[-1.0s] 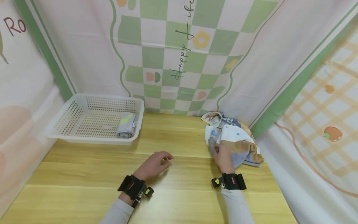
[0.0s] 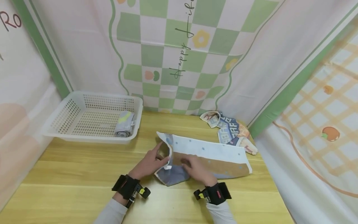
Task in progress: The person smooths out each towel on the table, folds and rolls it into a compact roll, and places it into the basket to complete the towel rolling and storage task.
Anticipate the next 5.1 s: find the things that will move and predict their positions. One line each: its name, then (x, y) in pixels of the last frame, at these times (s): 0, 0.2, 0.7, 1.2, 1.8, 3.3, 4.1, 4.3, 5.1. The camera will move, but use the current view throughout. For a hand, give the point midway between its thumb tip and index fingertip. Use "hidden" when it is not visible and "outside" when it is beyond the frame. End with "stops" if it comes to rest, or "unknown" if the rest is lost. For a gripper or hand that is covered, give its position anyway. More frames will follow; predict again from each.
blue towel with striped reverse: (202, 159) (200, 158) (192, 158) (192, 157) (194, 160) (182, 164) (181, 166) (182, 167) (187, 164)
left hand: (170, 150) (162, 151) (152, 150) (166, 153) (160, 153) (159, 141) (158, 138) (158, 140) (158, 130)
right hand: (188, 163) (212, 159) (250, 168) (242, 168) (249, 152) (216, 148) (217, 145) (219, 145) (236, 141)

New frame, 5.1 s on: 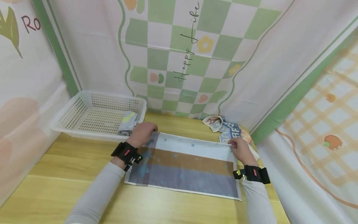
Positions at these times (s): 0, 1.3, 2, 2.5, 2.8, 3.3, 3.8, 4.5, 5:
blue towel with striped reverse: (186, 166) (184, 166) (183, 169) (183, 169) (182, 168) (182, 170) (182, 172) (182, 172) (192, 171)
left hand: (160, 131) (150, 168) (149, 178) (158, 179) (173, 181) (172, 182) (161, 169) (154, 166) (162, 167)
right hand: (237, 145) (238, 181) (237, 191) (213, 185) (191, 183) (192, 184) (227, 171) (237, 178) (251, 168)

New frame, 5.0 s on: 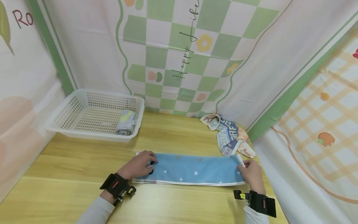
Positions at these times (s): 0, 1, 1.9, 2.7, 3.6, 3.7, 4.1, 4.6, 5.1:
blue towel with striped reverse: (191, 169) (191, 165) (176, 162) (166, 164) (163, 165) (163, 165) (163, 164) (164, 157) (172, 153)
left hand: (162, 166) (185, 153) (173, 164) (149, 159) (143, 163) (142, 162) (148, 155) (171, 167) (174, 157)
right hand: (249, 166) (223, 139) (175, 162) (190, 163) (188, 166) (187, 167) (185, 169) (184, 170) (184, 174)

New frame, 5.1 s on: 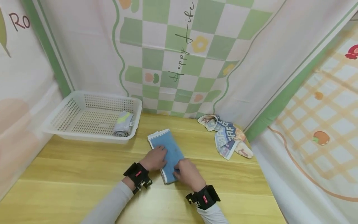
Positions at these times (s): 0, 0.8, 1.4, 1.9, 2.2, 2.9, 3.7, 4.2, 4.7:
blue towel with striped reverse: (169, 154) (169, 151) (169, 147) (171, 146) (169, 146) (172, 146) (171, 148) stops
left hand: (172, 157) (170, 151) (170, 170) (169, 162) (170, 160) (176, 165) (177, 156) (175, 159) (176, 155)
right hand: (181, 175) (178, 174) (178, 168) (177, 165) (179, 162) (182, 163) (181, 158) (178, 155) (182, 157)

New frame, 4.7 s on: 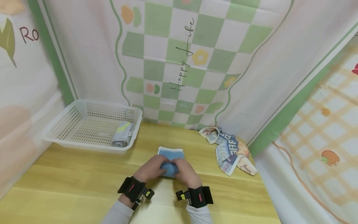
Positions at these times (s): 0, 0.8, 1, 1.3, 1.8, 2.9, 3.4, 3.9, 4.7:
blue towel with striped reverse: (170, 162) (170, 166) (171, 166) (169, 171) (170, 168) (169, 163) (140, 124) (111, 113) (111, 123)
left hand: (174, 167) (175, 163) (176, 167) (175, 169) (173, 161) (173, 167) (140, 130) (111, 121) (116, 127)
right hand: (180, 169) (179, 169) (179, 166) (178, 166) (177, 170) (173, 166) (154, 127) (130, 147) (131, 149)

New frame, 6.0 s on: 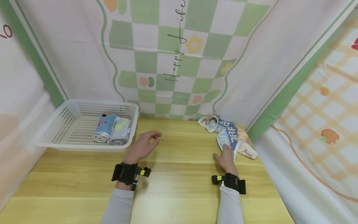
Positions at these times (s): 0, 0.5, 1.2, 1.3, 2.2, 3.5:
RABBIT lettered towel: (229, 136) (211, 140) (195, 149) (193, 152) (195, 159) (185, 166)
left hand: (167, 137) (177, 145) (186, 160) (186, 160) (170, 146) (158, 180)
right hand: (225, 149) (200, 149) (186, 155) (190, 154) (236, 140) (231, 186)

